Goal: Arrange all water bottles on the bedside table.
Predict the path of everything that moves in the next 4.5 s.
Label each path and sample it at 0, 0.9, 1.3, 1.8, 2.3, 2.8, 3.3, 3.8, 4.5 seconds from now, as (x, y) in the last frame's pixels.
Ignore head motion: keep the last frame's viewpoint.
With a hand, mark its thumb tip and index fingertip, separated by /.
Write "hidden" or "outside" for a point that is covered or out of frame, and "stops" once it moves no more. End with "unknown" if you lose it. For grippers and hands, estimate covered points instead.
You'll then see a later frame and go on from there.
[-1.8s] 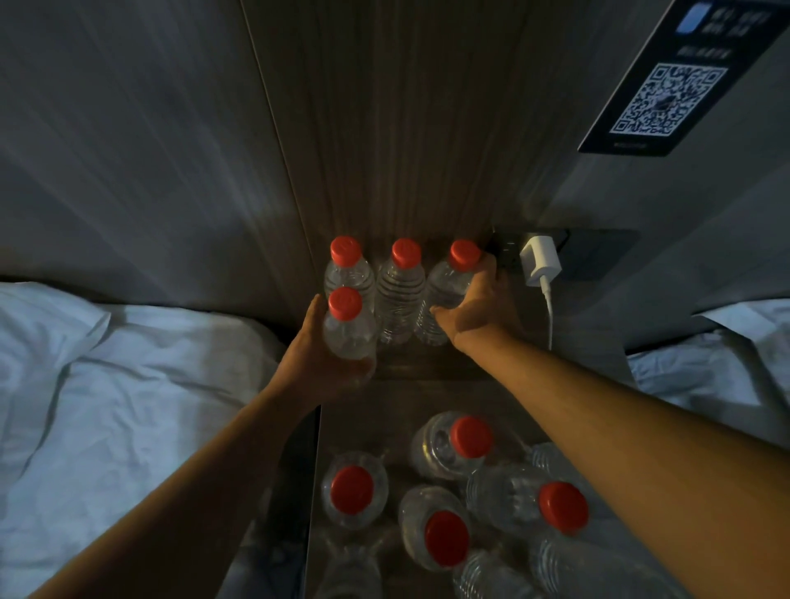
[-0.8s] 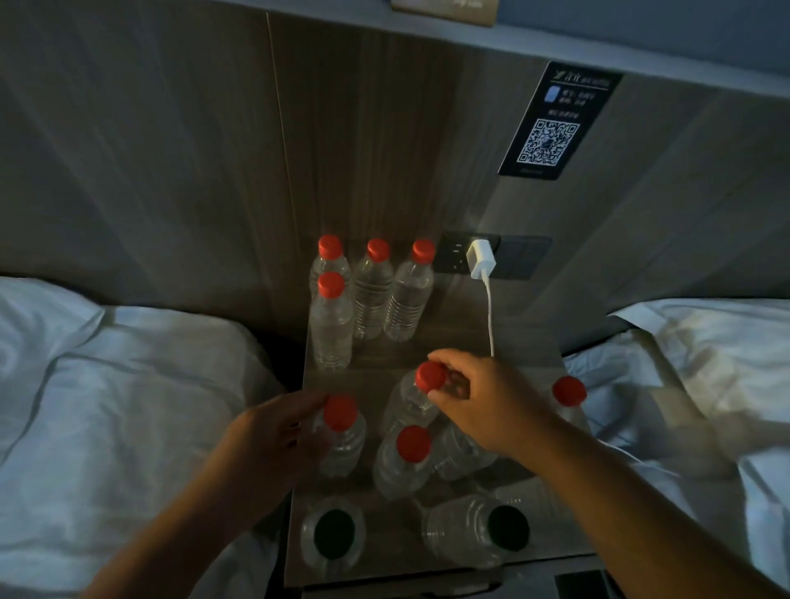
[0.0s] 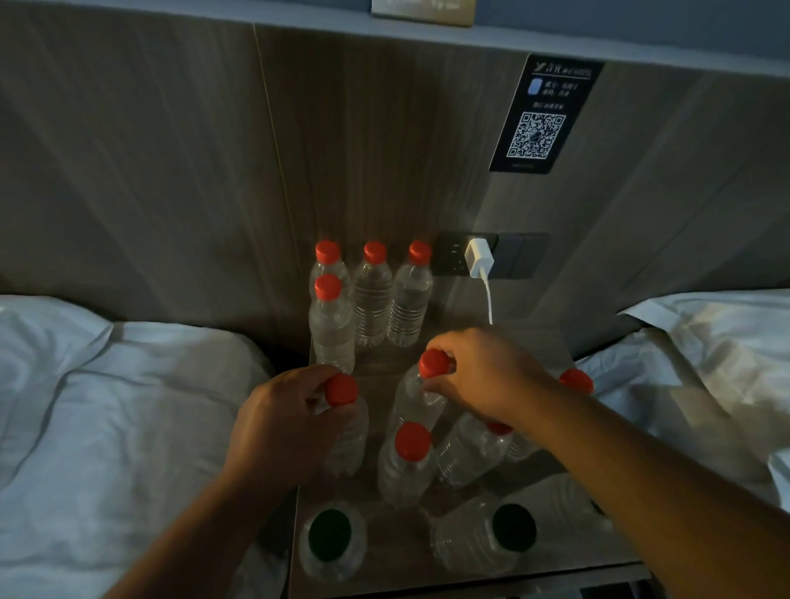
red-capped water bottle: (343, 426) (389, 333) (388, 322) (378, 323) stops
red-capped water bottle: (417, 395) (435, 330) (434, 329) (426, 327) (419, 315) (420, 315) (418, 309) stops
left hand: (358, 405)/(349, 363) (392, 309)/(389, 310) (378, 330)/(355, 282) (392, 367)/(327, 321) (389, 349)/(338, 318) (368, 356)/(310, 323) (391, 360)/(313, 327) (384, 355)/(331, 328) (358, 353)/(329, 329)
right hand: (418, 383)/(424, 365) (437, 308)/(432, 297) (424, 331)/(428, 311) (409, 337)/(416, 330) (396, 327)/(416, 307) (398, 345)/(410, 320) (401, 341)/(406, 325) (400, 340)/(408, 321) (402, 342)/(413, 318)

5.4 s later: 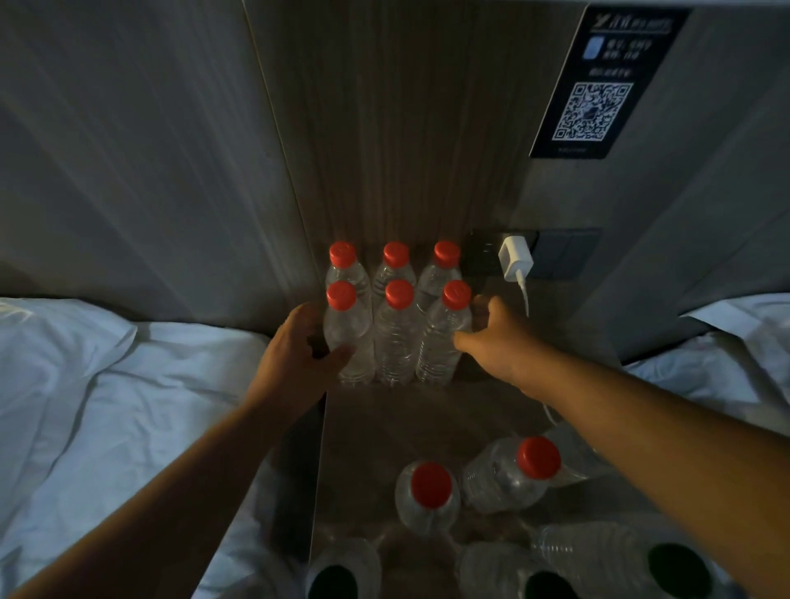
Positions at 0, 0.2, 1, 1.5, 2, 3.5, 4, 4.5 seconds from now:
red-capped water bottle: (427, 497) (427, 497) (429, 496) (390, 447) (355, 387) (351, 375) stops
red-capped water bottle: (509, 474) (509, 474) (504, 472) (462, 435) (418, 383) (402, 375) stops
left hand: (350, 348)/(335, 323) (341, 361)/(332, 350) (445, 512)/(441, 469) (392, 438)/(385, 419) (360, 369)/(352, 353) (371, 402)/(354, 344) (375, 402)/(356, 332) (365, 431)/(323, 364)
right hand: (447, 333)/(461, 309) (468, 340)/(482, 303) (545, 473)/(520, 431) (485, 418)/(487, 404) (429, 345)/(424, 339) (386, 388)/(400, 345) (395, 384)/(402, 344) (444, 411)/(456, 371)

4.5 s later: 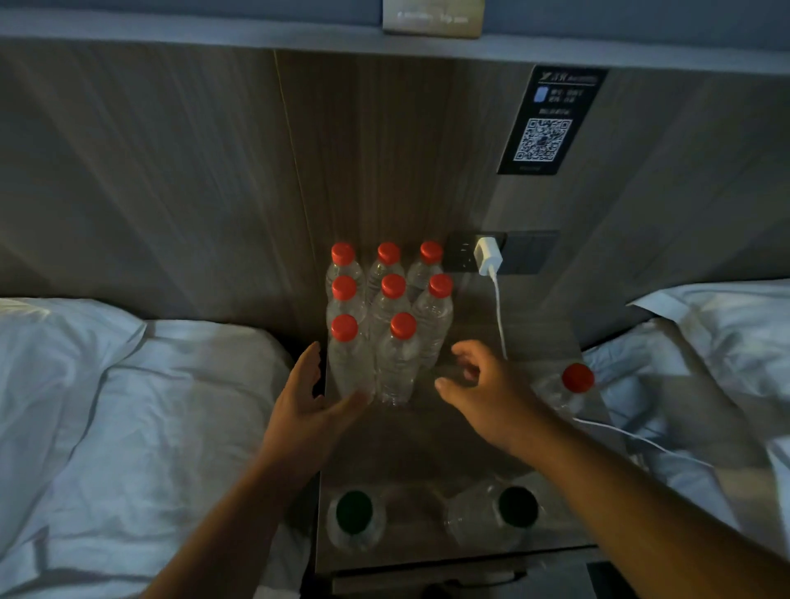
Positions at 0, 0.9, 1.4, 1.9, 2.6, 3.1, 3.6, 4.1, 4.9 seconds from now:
red-capped water bottle: (557, 394) (561, 413) (558, 411) (497, 387) (462, 374) (450, 358) (442, 355) stops
green-capped water bottle: (355, 517) (360, 514) (358, 514) (348, 441) (354, 409) (351, 402) stops
left hand: (373, 395)/(333, 346) (374, 541)/(372, 493) (387, 522)/(359, 494) (362, 434)/(351, 412) (383, 404)/(357, 373) (380, 422)/(359, 376) (386, 426)/(361, 349) (386, 430)/(360, 349) (381, 430)/(362, 353)
right hand: (435, 379)/(444, 347) (577, 409)/(590, 359) (553, 396)/(572, 380) (499, 370)/(515, 359) (446, 384)/(454, 363) (433, 372)/(442, 343) (422, 375)/(430, 346) (421, 374)/(431, 337) (425, 375)/(428, 358)

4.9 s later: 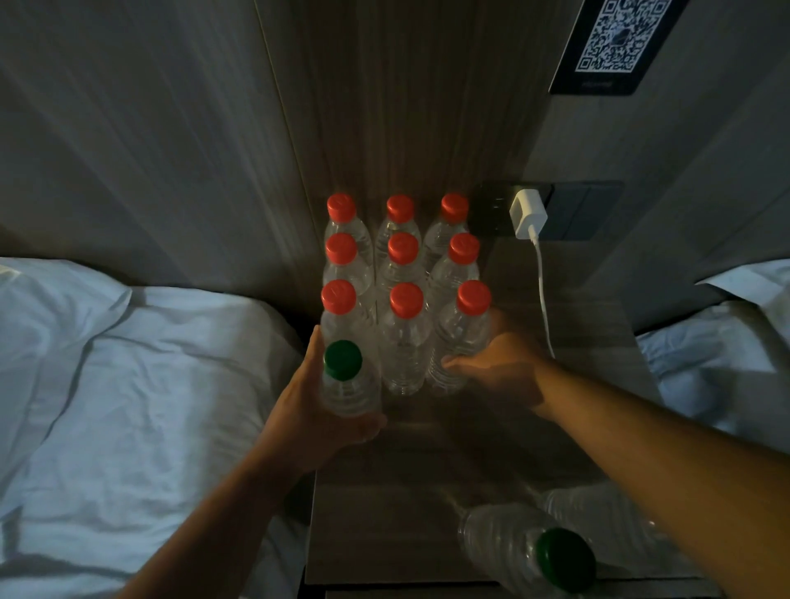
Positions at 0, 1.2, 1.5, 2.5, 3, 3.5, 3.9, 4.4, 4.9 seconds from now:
green-capped water bottle: (525, 550) (525, 550) (525, 550) (535, 565) (505, 534) (436, 422) (423, 409) (408, 396) (408, 396)
green-capped water bottle: (602, 527) (602, 527) (602, 527) (619, 532) (603, 522) (488, 417) (481, 400) (468, 391) (469, 393)
left hand: (382, 426)/(361, 331) (377, 421)/(355, 316) (379, 422)/(351, 312) outside/(574, 522) (527, 540)/(540, 526) (455, 405)/(443, 391) (439, 434)/(378, 360) (421, 426)/(313, 380) (378, 422)/(301, 369)
right hand: (440, 360)/(444, 339) (444, 364)/(458, 323) (451, 363)/(456, 338) (675, 510)/(654, 458) (623, 536)/(634, 502) (488, 406)/(493, 372) (466, 419)/(482, 363) (448, 428)/(465, 374) (471, 385)/(464, 357)

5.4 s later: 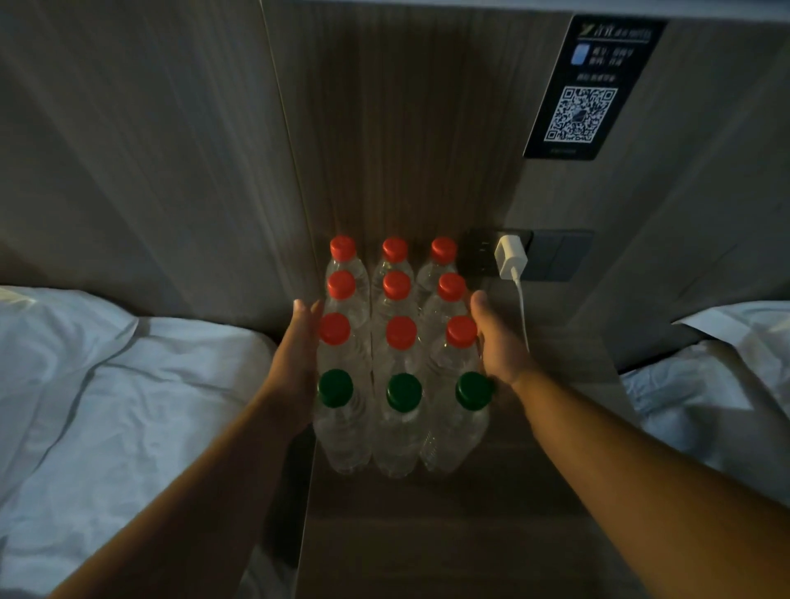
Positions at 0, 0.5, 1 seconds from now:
left hand: (301, 296)/(355, 297) (329, 245)/(369, 273) (375, 465)/(343, 396)
right hand: (471, 288)/(447, 296) (441, 250)/(437, 236) (467, 446)/(457, 398)

